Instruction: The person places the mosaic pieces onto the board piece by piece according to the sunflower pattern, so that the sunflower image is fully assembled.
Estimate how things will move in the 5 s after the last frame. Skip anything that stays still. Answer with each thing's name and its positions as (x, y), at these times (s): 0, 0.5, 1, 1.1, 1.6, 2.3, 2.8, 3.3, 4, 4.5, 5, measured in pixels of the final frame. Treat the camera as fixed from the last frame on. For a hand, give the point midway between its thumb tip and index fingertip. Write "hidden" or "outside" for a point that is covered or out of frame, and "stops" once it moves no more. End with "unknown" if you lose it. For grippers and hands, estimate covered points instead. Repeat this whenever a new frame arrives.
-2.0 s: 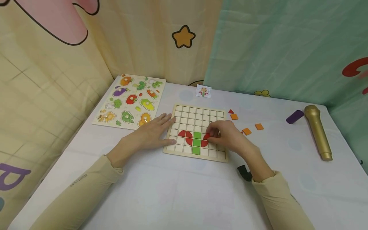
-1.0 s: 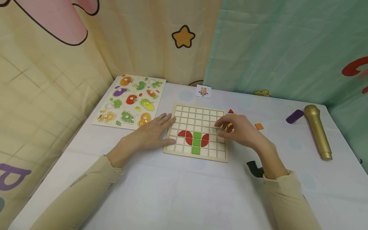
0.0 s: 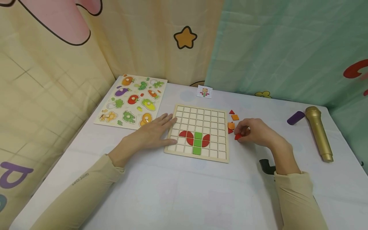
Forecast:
red quarter-circle tile: (237, 137) (239, 136) (234, 131) (230, 131) (215, 139) stops
red triangle tile: (243, 135) (243, 135) (243, 135) (243, 135) (243, 135) (243, 135) (243, 135) (243, 135) (240, 131) (223, 127) (199, 124)
right hand: (235, 139) (236, 139) (233, 134) (229, 133) (215, 135) (212, 140) (235, 125) (243, 134) (241, 132) (224, 126) (199, 123)

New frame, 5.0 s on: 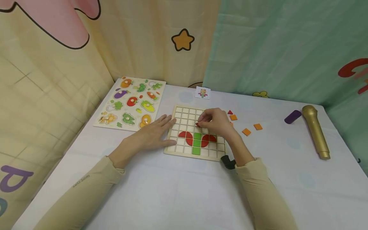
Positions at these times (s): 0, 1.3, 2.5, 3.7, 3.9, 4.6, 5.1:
red triangle tile: (198, 124) (191, 128) stops
orange square tile: (230, 126) (230, 126) (229, 125) (229, 123) (229, 122) (203, 126) (198, 128)
right hand: (198, 124) (194, 124) (228, 124) (229, 123) (229, 123) (202, 124) (196, 126)

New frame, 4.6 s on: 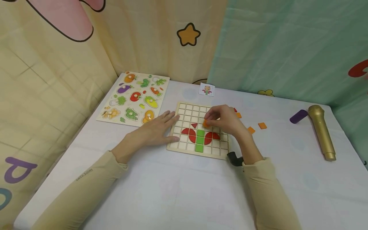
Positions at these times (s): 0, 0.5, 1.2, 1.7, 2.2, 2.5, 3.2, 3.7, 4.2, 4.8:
red triangle tile: (233, 129) (233, 129) (233, 129) (233, 129) (233, 129) (233, 127) (232, 126) (212, 125) (208, 127) (208, 127)
right hand: (206, 121) (200, 123) (205, 122) (229, 121) (233, 129) (231, 130) (232, 127) (212, 126) (208, 127) (209, 125)

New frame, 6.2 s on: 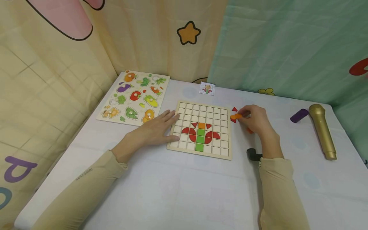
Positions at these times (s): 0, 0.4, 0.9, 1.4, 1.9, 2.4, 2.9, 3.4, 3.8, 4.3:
orange square tile: (238, 116) (241, 115) (220, 113) (200, 118) (196, 118) stops
right hand: (238, 117) (241, 116) (219, 114) (198, 119) (194, 119) (193, 120) (193, 119) (223, 113) (232, 116) (225, 116)

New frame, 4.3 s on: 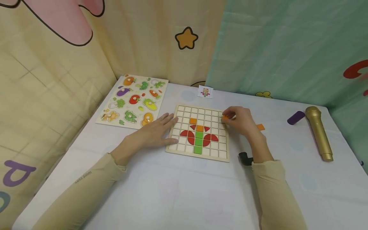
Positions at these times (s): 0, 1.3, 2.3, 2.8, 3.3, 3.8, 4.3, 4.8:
orange round tile: (225, 119) (200, 122) stops
orange square tile: (260, 127) (260, 127) (260, 127) (259, 127) (255, 125) (252, 122) (233, 117) (211, 121)
right hand: (222, 118) (202, 120) (254, 119) (258, 127) (255, 126) (251, 123) (233, 118) (209, 122)

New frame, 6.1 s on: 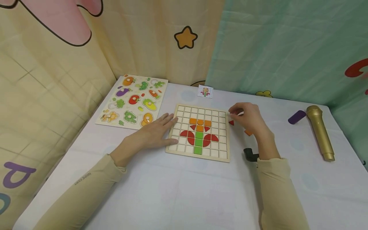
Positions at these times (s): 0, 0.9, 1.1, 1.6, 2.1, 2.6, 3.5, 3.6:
red triangle tile: (232, 123) (232, 121) (232, 121) (232, 121) (231, 120) (217, 115) (196, 114) (195, 114)
right hand: (229, 115) (231, 123) (231, 123) (231, 123) (230, 122) (216, 114) (193, 114) (192, 114)

